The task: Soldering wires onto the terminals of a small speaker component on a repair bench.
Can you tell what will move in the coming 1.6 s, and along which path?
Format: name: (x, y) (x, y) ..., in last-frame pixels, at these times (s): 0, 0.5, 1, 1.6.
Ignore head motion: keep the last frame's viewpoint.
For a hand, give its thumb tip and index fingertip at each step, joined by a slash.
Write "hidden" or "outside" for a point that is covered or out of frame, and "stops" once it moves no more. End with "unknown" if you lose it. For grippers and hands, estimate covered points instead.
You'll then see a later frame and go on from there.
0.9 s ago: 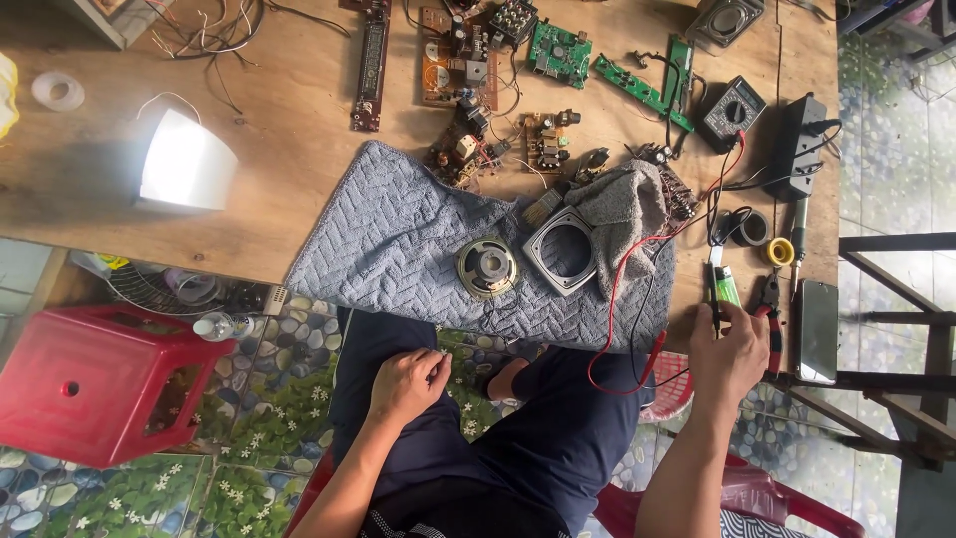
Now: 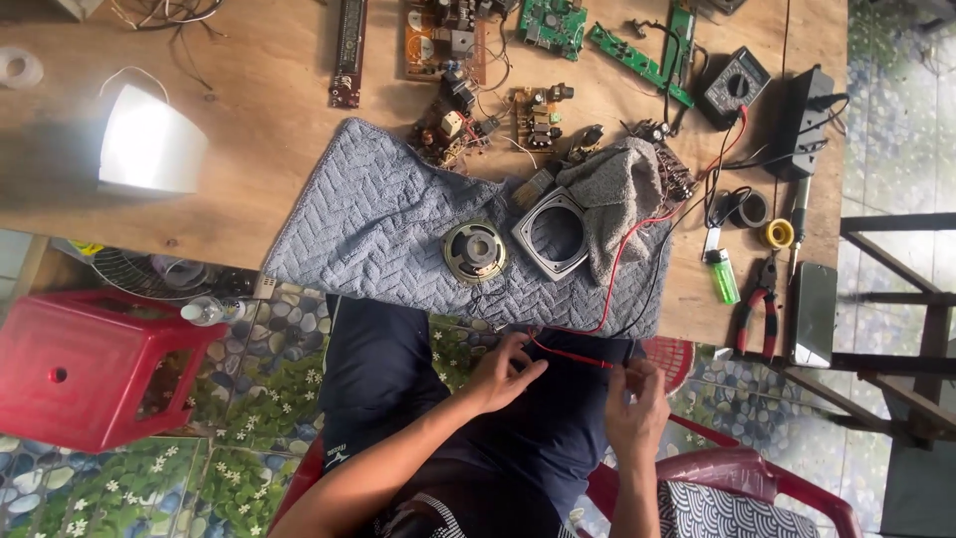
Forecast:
red multimeter probe with lead: (599, 363) (561, 387) (514, 392) (476, 389)
black multimeter probe with lead: (626, 363) (619, 372) (686, 409) (636, 394)
left hand: (542, 367)/(530, 340) (587, 388)/(586, 389) (536, 379)/(541, 403) (505, 344)/(481, 396)
right hand: (617, 370)/(630, 367) (612, 381)/(614, 383) (732, 378)/(761, 356) (624, 345)/(643, 339)

